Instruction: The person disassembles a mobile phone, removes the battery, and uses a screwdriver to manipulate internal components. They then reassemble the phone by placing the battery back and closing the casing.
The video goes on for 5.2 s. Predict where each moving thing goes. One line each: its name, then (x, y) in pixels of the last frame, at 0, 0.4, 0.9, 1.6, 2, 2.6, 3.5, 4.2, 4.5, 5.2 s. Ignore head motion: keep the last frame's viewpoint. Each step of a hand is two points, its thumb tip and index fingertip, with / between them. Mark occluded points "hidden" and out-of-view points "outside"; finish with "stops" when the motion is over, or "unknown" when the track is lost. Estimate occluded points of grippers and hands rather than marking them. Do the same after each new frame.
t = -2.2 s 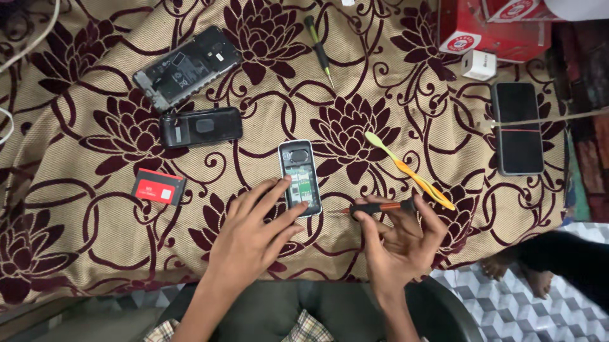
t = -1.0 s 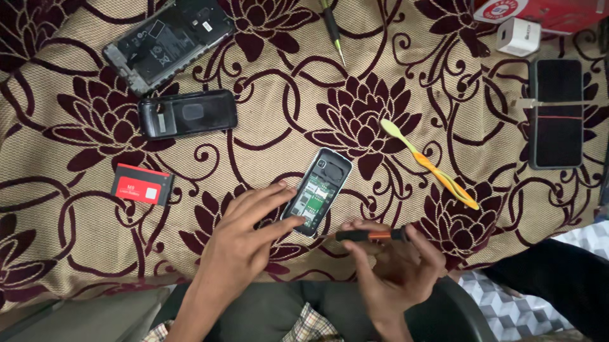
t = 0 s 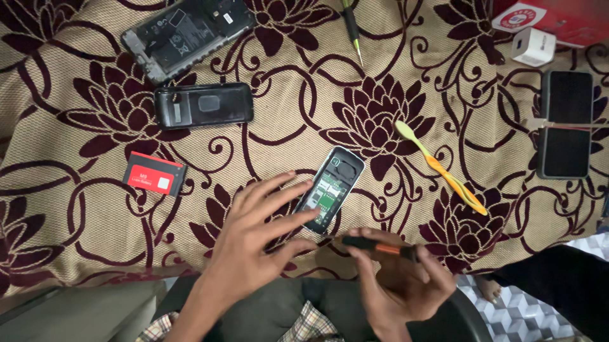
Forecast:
small phone with exposed green circuit board: (330, 191) (328, 192) (329, 194) (328, 193) (328, 193) (328, 194) (328, 192) (329, 193) (327, 194) (304, 174)
orange and black screwdriver: (375, 247) (382, 248) (375, 254) (378, 265) (367, 276) (361, 273) (347, 244) (346, 249) (345, 254) (343, 217)
left hand: (307, 243)/(314, 216) (321, 260)/(318, 245) (317, 253)/(316, 252) (313, 249)/(317, 227) (307, 244)/(311, 202) (304, 243)/(310, 205) (286, 233)/(309, 221) (293, 234)/(312, 221) (291, 233)/(309, 222) (297, 219)/(296, 204)
right hand: (355, 247)/(412, 245) (368, 253)/(436, 241) (360, 257)/(425, 249) (354, 264)/(419, 269) (343, 280)/(392, 283) (342, 271)/(390, 293) (338, 236)/(389, 239) (326, 244)/(368, 253) (323, 247)/(367, 253) (337, 233)/(362, 230)

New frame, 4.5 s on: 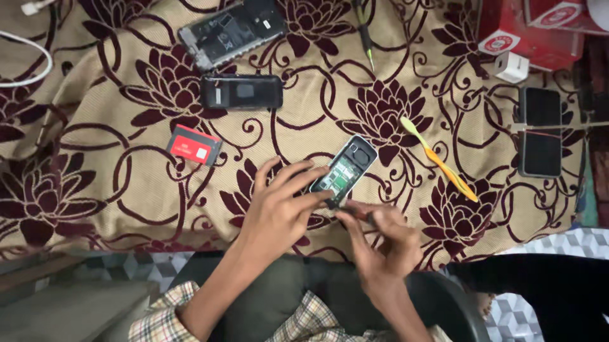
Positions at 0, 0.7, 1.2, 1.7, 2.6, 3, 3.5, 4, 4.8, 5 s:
small phone with exposed green circuit board: (344, 171) (325, 151) (332, 145) (333, 144) stops
orange and black screwdriver: (362, 215) (359, 187) (363, 188) (362, 191) (356, 190) (364, 186) (358, 199) (365, 189) (361, 187) (357, 197)
left hand: (311, 205)/(328, 195) (318, 190)/(318, 176) (318, 187)/(320, 171) stops
right hand: (341, 213)/(381, 209) (352, 204)/(376, 193) (349, 192)/(378, 186) (344, 195)/(383, 188) (338, 203)/(375, 196) (357, 193)/(388, 191) (355, 203)/(377, 201) (361, 205)/(393, 197) (345, 197)/(383, 184) (342, 202)/(373, 193)

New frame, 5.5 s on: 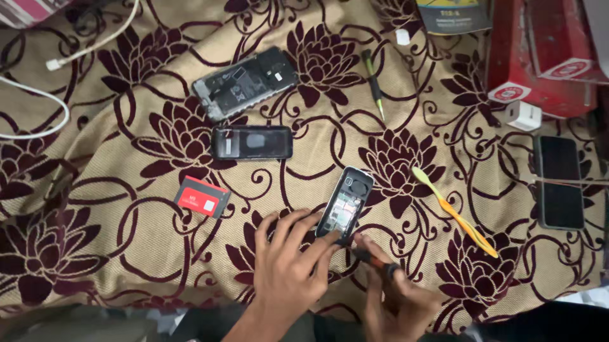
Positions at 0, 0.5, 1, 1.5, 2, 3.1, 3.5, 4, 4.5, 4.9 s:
small phone with exposed green circuit board: (344, 205) (347, 206) (345, 207) (342, 212) (334, 213) (329, 214) (328, 223) stops
orange and black screwdriver: (373, 261) (380, 263) (378, 267) (380, 154) (310, 94) (372, 135) (414, 218) (414, 230) (410, 229) (408, 230)
left hand: (331, 248)/(334, 232) (331, 249)/(334, 229) (329, 249)/(332, 232) (331, 257)/(330, 240) (331, 253)/(328, 232) (333, 255)/(315, 231) (314, 258)/(339, 221) (321, 256)/(350, 230) (320, 258)/(350, 230) (317, 260)/(349, 231)
right hand: (372, 268)/(392, 256) (372, 269)/(408, 271) (353, 256)/(429, 277) (360, 164)/(423, 136) (298, 108)/(330, 76) (367, 150)/(414, 115) (414, 227)/(444, 197) (413, 238)/(444, 211) (409, 237)/(441, 211) (407, 238)/(439, 212)

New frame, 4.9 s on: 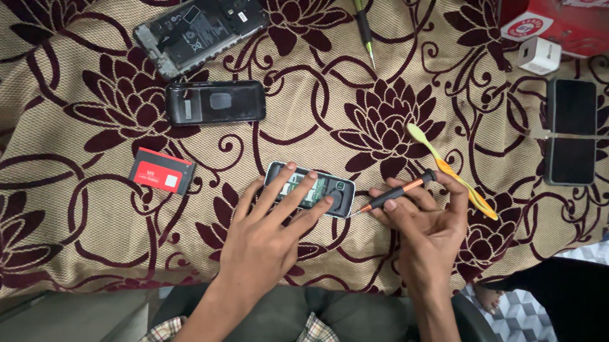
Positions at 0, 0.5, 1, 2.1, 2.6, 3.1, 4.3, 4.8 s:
orange and black screwdriver: (396, 193) (397, 193) (401, 206) (373, 233) (377, 219) (372, 221) (374, 226) (379, 224)
right hand: (394, 202)/(432, 173) (393, 203)/(435, 173) (394, 213)/(449, 196) (375, 244)/(404, 234) (361, 228)/(415, 225) (370, 233)/(401, 230) (364, 234)/(403, 238) (373, 234)/(414, 236)

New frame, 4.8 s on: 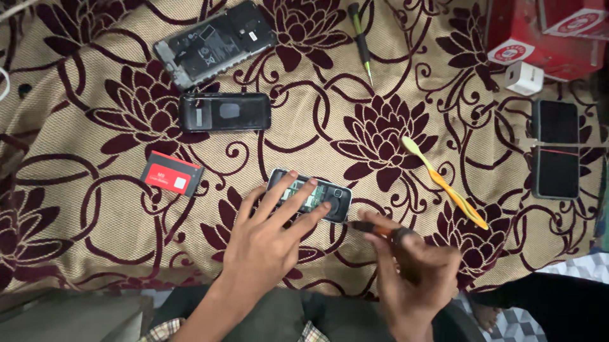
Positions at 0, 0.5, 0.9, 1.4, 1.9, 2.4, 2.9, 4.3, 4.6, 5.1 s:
orange and black screwdriver: (377, 230) (368, 235) (370, 226) (364, 226) (376, 227) (378, 227) (372, 223) (388, 202) (305, 71) (294, 69)
left hand: (297, 230)/(325, 204) (296, 228)/(324, 204) (294, 230)/(325, 203) (296, 230)/(325, 204) (294, 232)/(324, 205) (299, 229)/(326, 206) (297, 230)/(325, 204) (291, 232)/(319, 204) (290, 242)/(322, 212) (291, 240)/(318, 211)
right hand: (372, 240)/(410, 241) (362, 240)/(389, 246) (353, 246)/(397, 240) (354, 236)/(383, 236) (370, 232)/(408, 236) (358, 233)/(406, 239) (362, 241)/(395, 235) (366, 200)/(424, 188) (300, 77)/(347, 39) (285, 79)/(329, 43)

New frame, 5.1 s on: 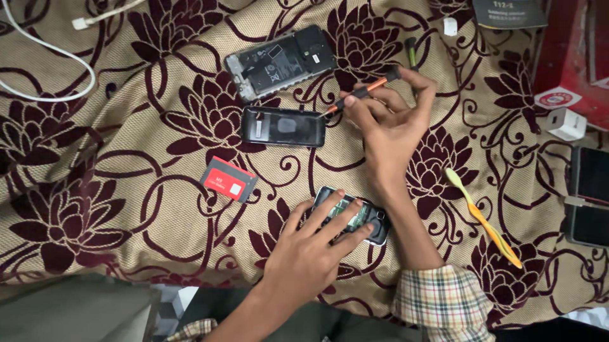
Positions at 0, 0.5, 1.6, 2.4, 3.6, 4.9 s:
small phone with exposed green circuit board: (351, 215) (352, 214) (382, 211) (378, 209) (378, 209) (383, 215)
orange and black screwdriver: (362, 92) (450, 219) (433, 265) (423, 269) (429, 274) (411, 267)
left hand: (337, 250)/(367, 225) (386, 257)/(365, 227) (345, 253)/(391, 243) (371, 256)/(387, 245) (357, 257)/(384, 246) (361, 252)/(377, 230)
right hand: (352, 101)/(398, 72) (442, 226)/(495, 205) (420, 268)/(480, 266) (409, 270)/(464, 276) (414, 273)/(473, 285) (397, 261)/(438, 262)

